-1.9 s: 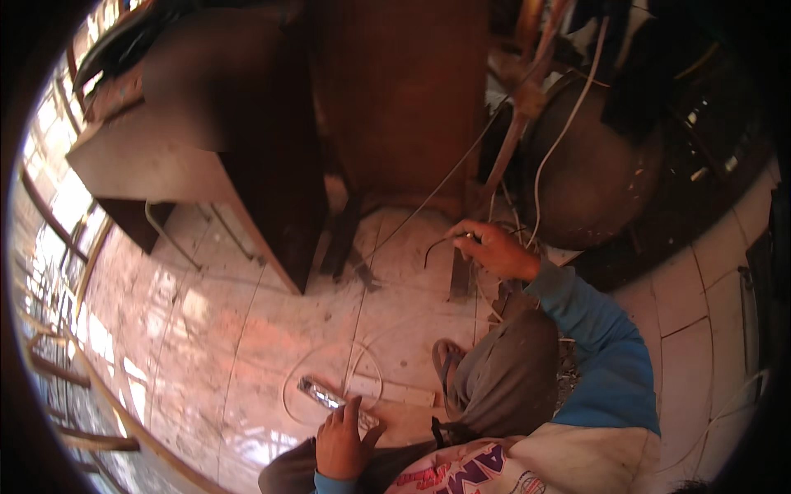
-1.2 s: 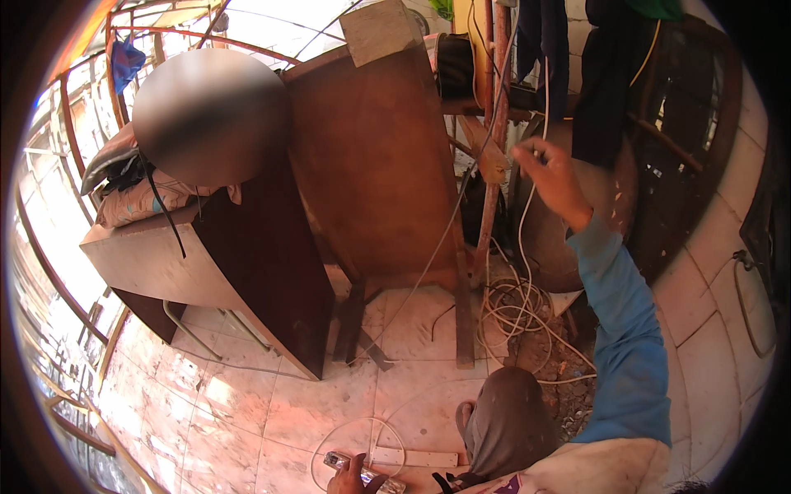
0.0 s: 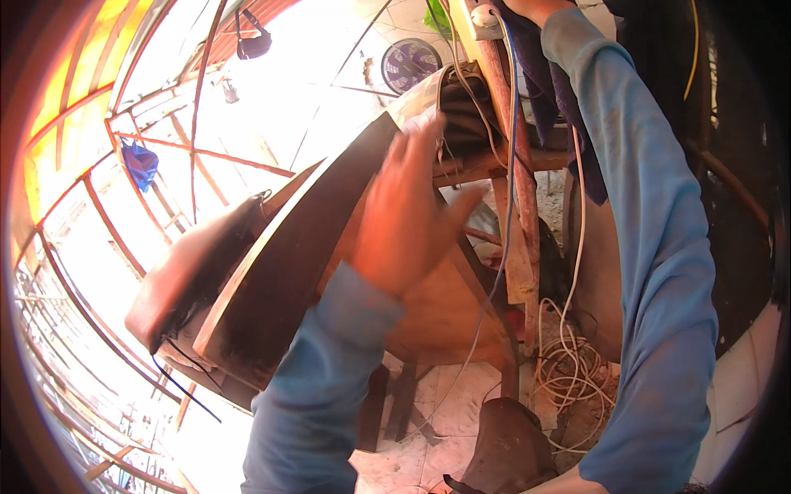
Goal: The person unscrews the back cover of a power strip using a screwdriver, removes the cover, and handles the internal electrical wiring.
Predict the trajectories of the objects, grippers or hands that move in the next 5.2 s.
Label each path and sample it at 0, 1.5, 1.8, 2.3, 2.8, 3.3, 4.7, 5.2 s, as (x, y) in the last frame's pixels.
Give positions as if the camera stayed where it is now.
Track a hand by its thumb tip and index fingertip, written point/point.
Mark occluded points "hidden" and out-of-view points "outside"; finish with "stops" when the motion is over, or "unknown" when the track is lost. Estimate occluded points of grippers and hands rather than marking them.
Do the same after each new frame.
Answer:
small screwdriver with brass cap: hidden hidden (567, 327) hidden hidden hidden outside outside
white plug with cord: hidden hidden (527, 368) (448, 470) outside outside hidden hidden
left hand: (478, 184)/(442, 117) (484, 11)/outside (591, 174)/(567, 132) (426, 465)/(428, 449) outside outside outside outside

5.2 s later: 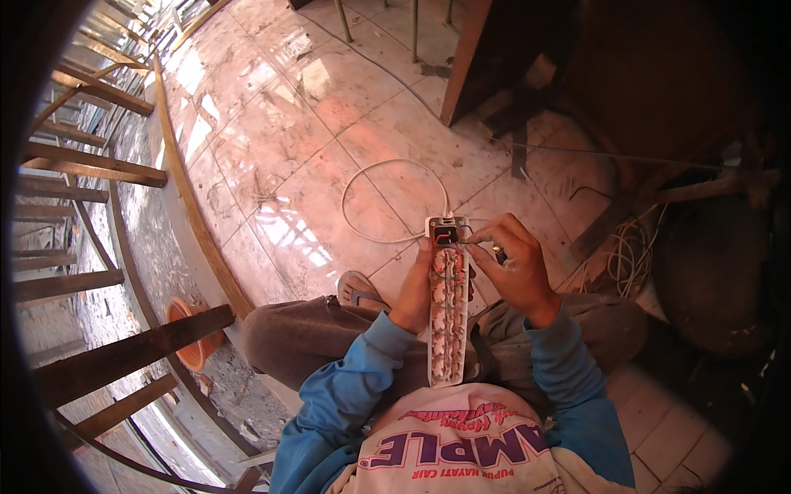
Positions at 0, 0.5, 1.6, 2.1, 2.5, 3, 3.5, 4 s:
white power strip with open back: (449, 303) (455, 298) (457, 288) (460, 289) stops
small screwdriver with brass cap: (496, 253) (516, 245) (520, 236) (503, 228) (492, 234) (490, 239) (487, 239) (496, 234)
left hand: (419, 238)/(461, 246) (430, 236)/(470, 247) (423, 239)/(462, 237) (432, 238)/(466, 236) (425, 235)/(465, 241) (422, 240)/(460, 240) (424, 246)/(456, 231) (424, 242)/(462, 239)
right hand: (472, 249)/(476, 240) (489, 243)/(492, 232) (501, 238)/(492, 217) (486, 230)/(481, 212) (476, 236)/(472, 223) (472, 236)/(473, 226) (466, 240)/(469, 229) (474, 237)/(475, 225)

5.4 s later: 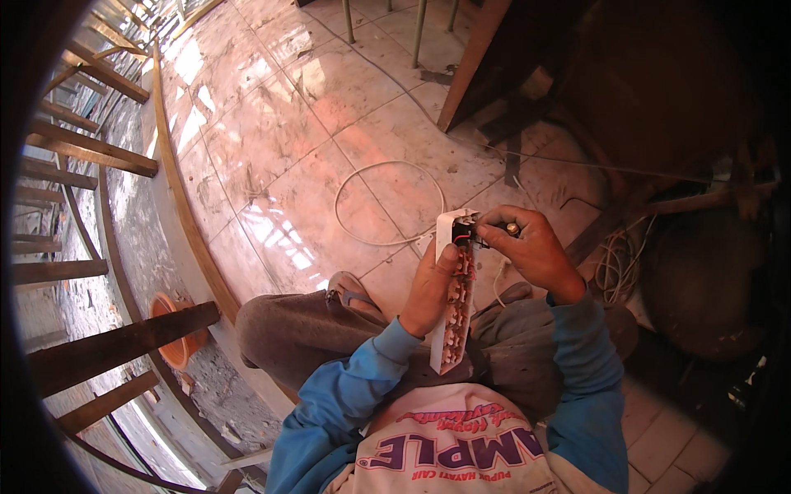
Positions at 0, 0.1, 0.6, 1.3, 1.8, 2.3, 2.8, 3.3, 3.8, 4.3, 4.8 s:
white power strip with open back: (455, 294) (456, 294) (455, 300) (446, 325) (446, 323) (451, 313) (449, 303) (449, 300) (443, 298) (443, 301) (439, 307)
small screwdriver with brass cap: (509, 228) (513, 227) (516, 222) (518, 242) (521, 244) (522, 240) (518, 242) (515, 236) (505, 240) (513, 239) (513, 238)
left hand: (448, 245)/(467, 240) (456, 248)/(468, 239) (444, 243)/(474, 245) (443, 243)/(489, 276) (449, 243)/(489, 277) (454, 241)/(486, 263) (455, 244)/(477, 255) (455, 242)/(476, 253) (455, 241)/(471, 252) stops
right hand: (482, 229)/(480, 231) (483, 228)/(482, 232) (486, 227)/(484, 231) (492, 245)/(497, 241) (497, 249)/(501, 245) (499, 248)/(505, 241) (495, 251)/(500, 244) (498, 243)/(502, 234) (493, 242)/(499, 234) (496, 245)/(497, 234) (494, 249)/(490, 239)

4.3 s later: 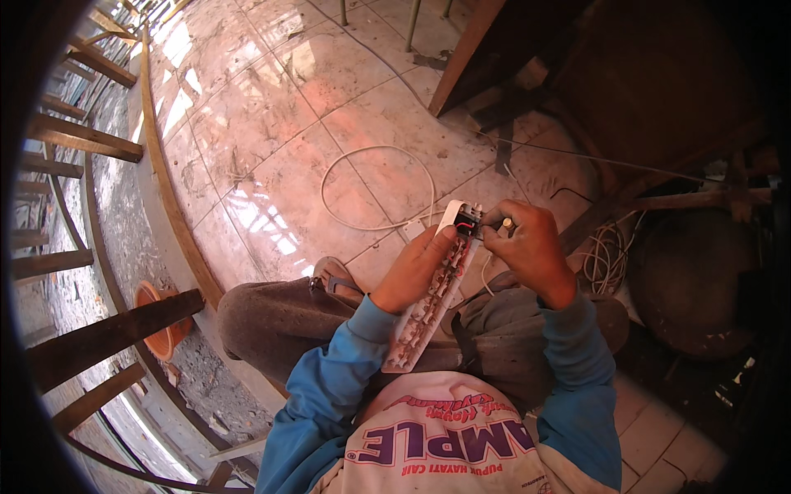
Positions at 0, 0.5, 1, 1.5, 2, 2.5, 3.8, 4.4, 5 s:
small screwdriver with brass cap: (506, 226) (506, 225) (506, 224) (513, 224) (499, 230) (486, 235) (503, 224) (506, 226) (498, 235)
left hand: (448, 226)/(467, 241) (431, 219)/(462, 244) (436, 222)/(461, 238) (442, 227)/(465, 240) (437, 223)/(458, 232) (434, 222)/(457, 235) (422, 215)/(448, 228) (443, 229)/(461, 232) (456, 237)/(466, 245)

